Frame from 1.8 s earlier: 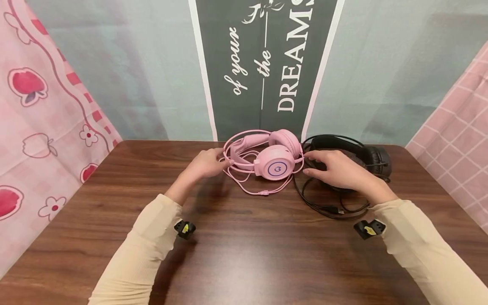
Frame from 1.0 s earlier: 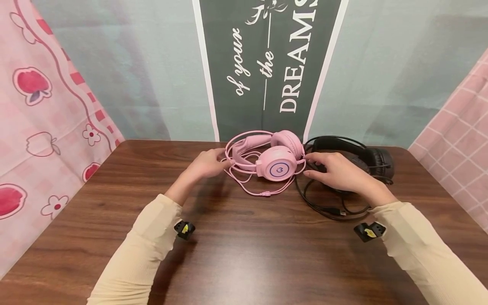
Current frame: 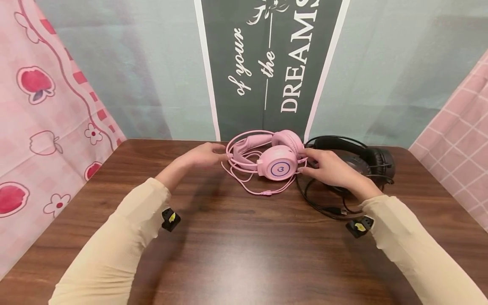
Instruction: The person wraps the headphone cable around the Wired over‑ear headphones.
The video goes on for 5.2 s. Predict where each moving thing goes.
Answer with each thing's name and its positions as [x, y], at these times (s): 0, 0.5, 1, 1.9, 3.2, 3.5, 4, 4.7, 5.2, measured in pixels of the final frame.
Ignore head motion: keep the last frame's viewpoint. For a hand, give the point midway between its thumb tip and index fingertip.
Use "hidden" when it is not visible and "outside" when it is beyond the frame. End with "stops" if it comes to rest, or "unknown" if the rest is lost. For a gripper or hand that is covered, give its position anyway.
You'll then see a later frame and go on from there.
pink wired over-ear headphones: [267, 158] [267, 156] [267, 156] [264, 164] [265, 182] stops
left hand: [233, 152] [237, 150] [241, 151] [234, 165] [238, 172] [235, 174] stops
right hand: [304, 163] [293, 154] [291, 153] [296, 162] [303, 182] [303, 181] [303, 179] [308, 170] [312, 168]

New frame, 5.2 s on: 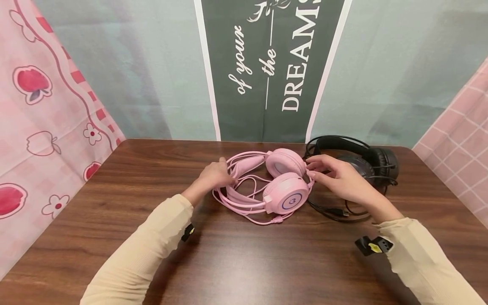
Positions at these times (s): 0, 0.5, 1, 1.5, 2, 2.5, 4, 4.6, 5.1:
pink wired over-ear headphones: [267, 182] [267, 183] [267, 183] [266, 182] [266, 183] [267, 183] [262, 159] [251, 150] [238, 148]
left hand: [234, 174] [236, 176] [232, 180] [230, 178] [229, 175] [229, 173] [213, 152] [202, 150] [189, 149]
right hand: [313, 169] [318, 167] [323, 163] [327, 163] [328, 162] [330, 162] [322, 154] [327, 164] [325, 177]

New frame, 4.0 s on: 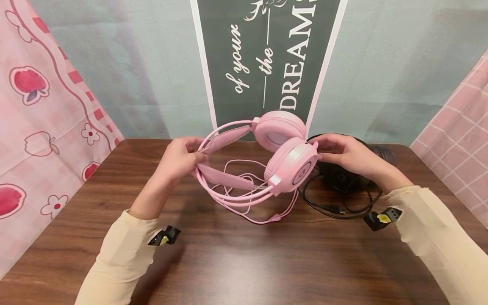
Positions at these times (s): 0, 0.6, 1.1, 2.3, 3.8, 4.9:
pink wired over-ear headphones: [259, 158] [248, 149] [235, 147] [229, 165] [208, 153] [196, 149]
left hand: [211, 151] [199, 150] [186, 148] [184, 154] [163, 150] [148, 150]
right hand: [319, 152] [323, 163] [322, 175] [339, 168] [342, 171] [348, 164]

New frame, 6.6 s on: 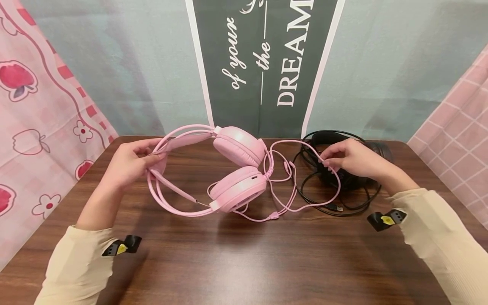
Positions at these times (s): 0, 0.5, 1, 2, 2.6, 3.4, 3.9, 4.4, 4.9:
pink wired over-ear headphones: [211, 171] [210, 177] [219, 179] [216, 169] [224, 178] [221, 171] [218, 159] [207, 139] [207, 138]
left hand: [167, 150] [169, 155] [181, 156] [174, 155] [185, 154] [180, 152] [175, 153] [168, 153] [167, 151]
right hand: [329, 164] [332, 154] [322, 148] [328, 147] [321, 144] [319, 150] [330, 142] [325, 156] [318, 167]

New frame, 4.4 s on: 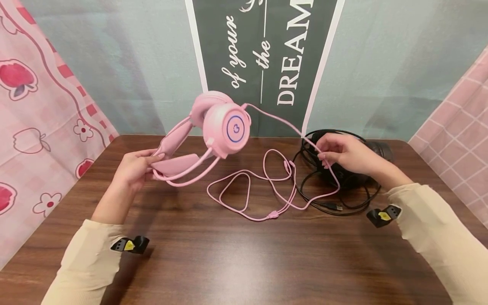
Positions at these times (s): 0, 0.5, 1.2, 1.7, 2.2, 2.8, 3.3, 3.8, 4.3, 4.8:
pink wired over-ear headphones: [206, 138] [206, 137] [200, 133] [215, 136] [234, 141] [246, 151] [247, 159] [246, 165] stops
left hand: [168, 152] [166, 150] [160, 147] [175, 144] [193, 142] [204, 141] [207, 142] [205, 146] [205, 151] [205, 153]
right hand: [325, 155] [317, 166] [325, 172] [305, 173] [290, 170] [287, 164] [288, 162] [296, 157] [300, 149] [301, 149]

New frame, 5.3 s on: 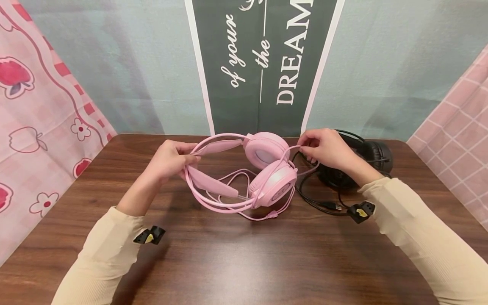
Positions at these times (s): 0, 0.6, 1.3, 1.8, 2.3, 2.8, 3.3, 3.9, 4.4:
pink wired over-ear headphones: [244, 171] [246, 175] [256, 183] [262, 186] [260, 181] [253, 174] [246, 166] [231, 155] [231, 151]
left hand: [203, 155] [205, 157] [217, 158] [224, 157] [221, 154] [211, 151] [203, 150] [186, 148] [187, 149]
right hand: [306, 149] [307, 142] [295, 138] [292, 141] [298, 144] [300, 146] [304, 146] [319, 145] [319, 142]

